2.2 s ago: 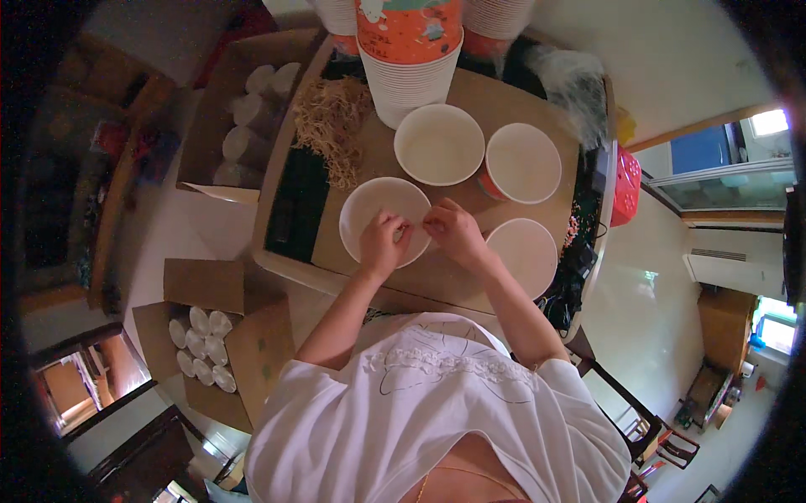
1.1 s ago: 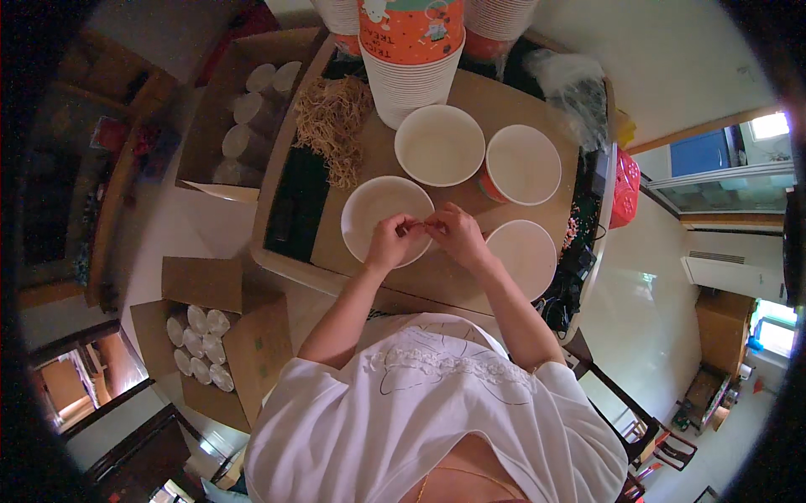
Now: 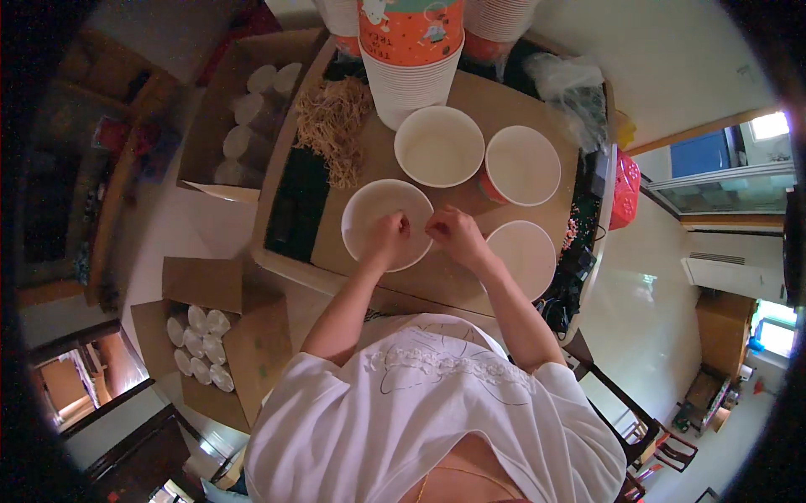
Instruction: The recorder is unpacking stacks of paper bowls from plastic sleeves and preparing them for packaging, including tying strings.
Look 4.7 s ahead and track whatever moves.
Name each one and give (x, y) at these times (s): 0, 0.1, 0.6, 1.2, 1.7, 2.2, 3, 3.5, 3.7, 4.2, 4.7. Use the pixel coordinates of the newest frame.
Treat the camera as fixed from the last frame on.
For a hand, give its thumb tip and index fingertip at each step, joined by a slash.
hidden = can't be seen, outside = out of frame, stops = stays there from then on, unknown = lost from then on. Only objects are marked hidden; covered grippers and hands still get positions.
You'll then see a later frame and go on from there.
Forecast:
right hand: (430, 230)/(433, 227) (429, 231)/(432, 229) (422, 220)/(422, 214) (421, 231)/(421, 223) (423, 226)/(424, 220) (422, 226)/(423, 221) (431, 223)/(432, 219) (431, 217)/(431, 214) (428, 218)/(426, 215) (427, 228)/(425, 222) (426, 231)/(427, 227)

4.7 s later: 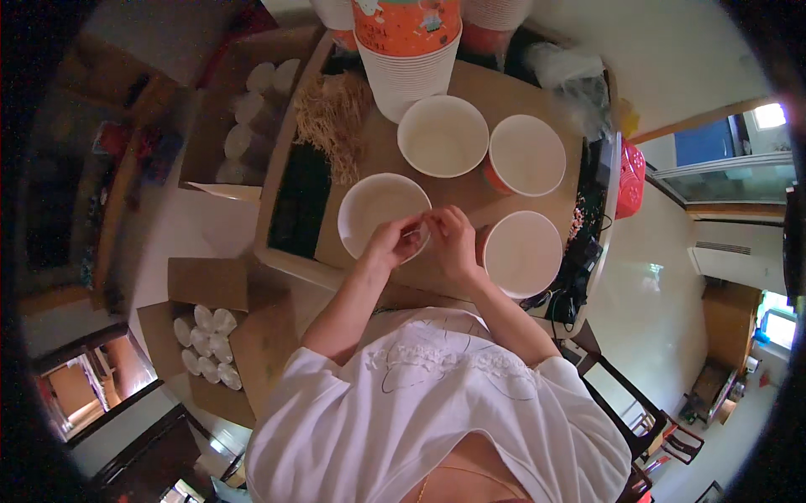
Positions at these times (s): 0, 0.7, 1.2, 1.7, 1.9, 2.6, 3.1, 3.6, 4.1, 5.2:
orange printed paper bowl with white interior: (384, 218) (385, 222) (386, 222) (386, 222) (386, 221) (385, 222) (385, 222) (385, 223) (405, 250) (397, 233)
tan twine string: hidden hidden (418, 224) (418, 225) (417, 226) (419, 226) (418, 227) (435, 242) (422, 252) (466, 250)
left hand: (414, 215)/(416, 219) (410, 222)/(415, 223) (410, 221)/(414, 223) (411, 223)/(412, 221) (407, 218)/(408, 218) (410, 223)/(411, 226) (410, 220)/(409, 222) (434, 252)/(429, 251) (408, 270)/(404, 270) (379, 280)/(385, 265)
right hand: (431, 223)/(432, 219) (436, 233)/(427, 222) (428, 226)/(427, 223) (426, 230)/(428, 225) (428, 232)/(429, 225) (429, 229)/(431, 225) (426, 230)/(427, 223) (436, 231)/(441, 227) (438, 223)/(440, 216) (462, 278)/(458, 261)

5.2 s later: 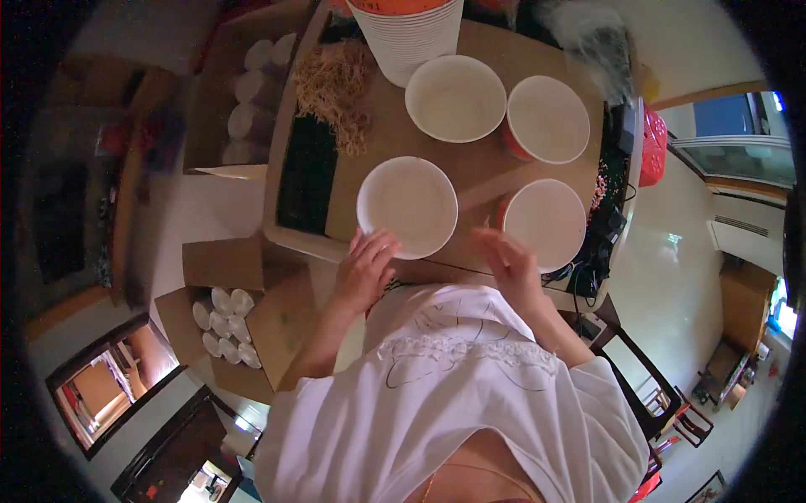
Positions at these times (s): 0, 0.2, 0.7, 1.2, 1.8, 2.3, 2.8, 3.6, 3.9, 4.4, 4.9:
orange printed paper bowl with white interior: (407, 207) (409, 203) (387, 201) (400, 220) (410, 210) (394, 205) (399, 199) (406, 200) stops
tan twine string: (482, 224) (485, 215) (440, 290) (467, 256) (439, 222) (431, 214) (436, 213) (445, 218) (444, 224) (440, 222) (448, 217)
left hand: (390, 258)/(396, 242) (398, 253)/(402, 249) (435, 223)/(429, 221) (441, 240)/(429, 223) (414, 224)/(412, 215) (415, 224)/(414, 213) (424, 225)/(424, 209) (433, 222)/(434, 207) (432, 222)/(434, 205) (432, 218)/(434, 201) (441, 219)/(442, 212)
right hand: (478, 255)/(474, 237) (501, 253)/(494, 233) (493, 326)/(483, 306) (491, 249)/(488, 247) (453, 224)/(449, 225) (441, 214)/(440, 214) (447, 212)/(446, 212) (455, 223)/(454, 220) (452, 228)/(452, 224) (450, 227)/(450, 224) (452, 221)/(450, 219)

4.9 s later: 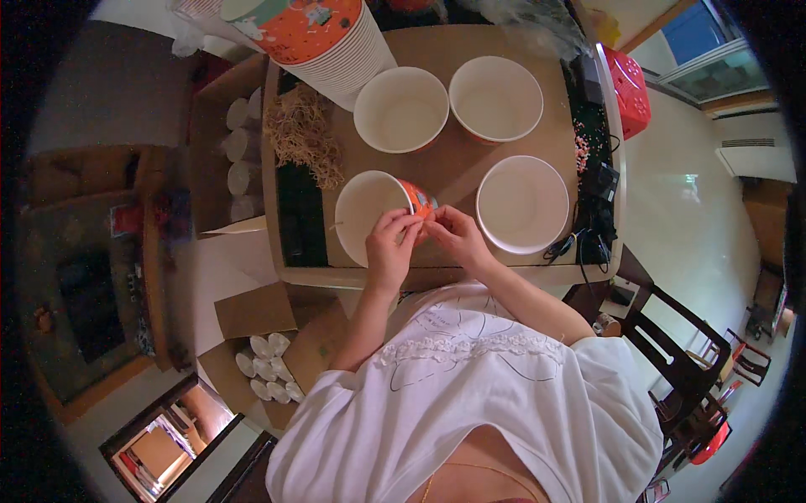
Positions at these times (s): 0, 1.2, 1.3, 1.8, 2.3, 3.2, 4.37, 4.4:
tan twine string: (423, 220) (403, 232) (403, 232) (410, 237) (430, 234) (440, 210) stops
left hand: (416, 224)/(416, 217) (409, 230)/(409, 217) (409, 231)/(409, 217) (415, 235)/(417, 218) (417, 217)/(416, 216) (438, 230)/(438, 228) (439, 218)/(432, 216) (439, 220)/(434, 219)
right hand: (428, 223)/(427, 222) (424, 223)/(424, 220) (424, 223)/(424, 221) (425, 227)/(428, 223) (437, 236)/(442, 232) (447, 203)/(444, 199) (443, 195)/(443, 195) (444, 195)/(443, 195)

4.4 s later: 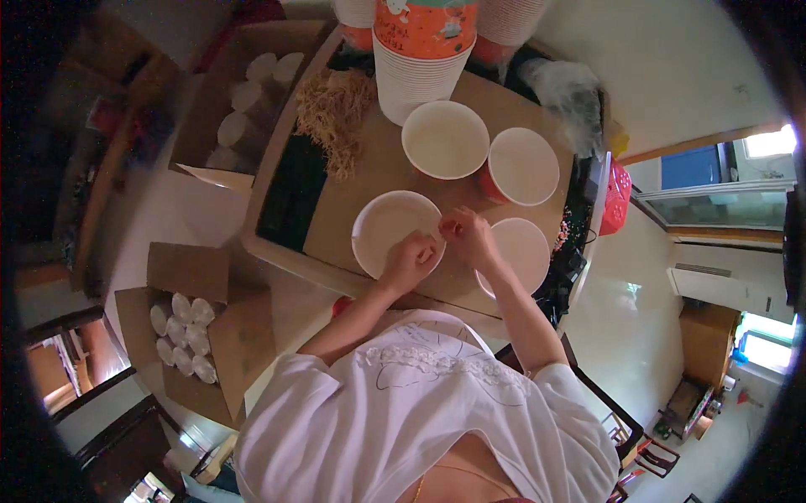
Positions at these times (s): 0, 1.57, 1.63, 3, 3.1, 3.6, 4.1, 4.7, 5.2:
tan twine string: (441, 235) (431, 234) (431, 234) (429, 236) (426, 235) (423, 238) (425, 241) (423, 238) (432, 245)
left hand: (438, 248)/(433, 246) (423, 231)/(425, 236) (423, 232)/(425, 236) (422, 237)/(425, 237) (421, 237)/(424, 236) (413, 230)/(415, 232) (414, 238)/(415, 240) (416, 240)/(411, 241) (428, 259)/(426, 253)
right hand: (450, 229)/(449, 229) (439, 243)/(437, 235) (439, 245)/(438, 236) (434, 239)/(436, 235) (434, 239)/(436, 235) (433, 243)/(435, 238) (433, 244)/(435, 239) (436, 243)/(436, 239) (439, 248)/(437, 236)

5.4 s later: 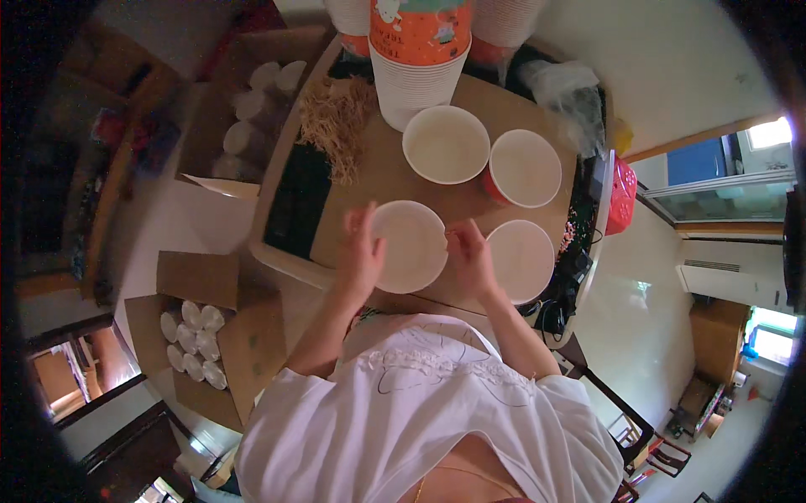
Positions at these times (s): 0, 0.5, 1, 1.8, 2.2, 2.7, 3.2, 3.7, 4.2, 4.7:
orange printed paper bowl with white interior: (403, 246) (396, 274) (435, 205) (525, 107) stops
tan twine string: (447, 236) (346, 275) (435, 218) hidden hidden hidden hidden hidden hidden hidden
tan twine string: hidden hidden hidden hidden hidden hidden (349, 175) (394, 216) (385, 224) (411, 223)
left hand: (379, 231)/(374, 207) (363, 248)/(366, 252) (390, 205)/(358, 149) (515, 112)/(509, 76) (446, 141)/(445, 131) (352, 171)/(347, 173) (351, 185)/(349, 185) (401, 246)/(399, 245) (356, 213)/(355, 212) (385, 214)/(389, 210)
right hand: (445, 242)/(445, 232) (430, 248)/(427, 248) (501, 207)/(496, 166) (547, 128)/(550, 115) (579, 169)/(579, 156) (469, 274)/(467, 263) (479, 262)/(481, 254) (411, 225)/(405, 234) (413, 194)/(407, 202) (430, 234)/(429, 231)

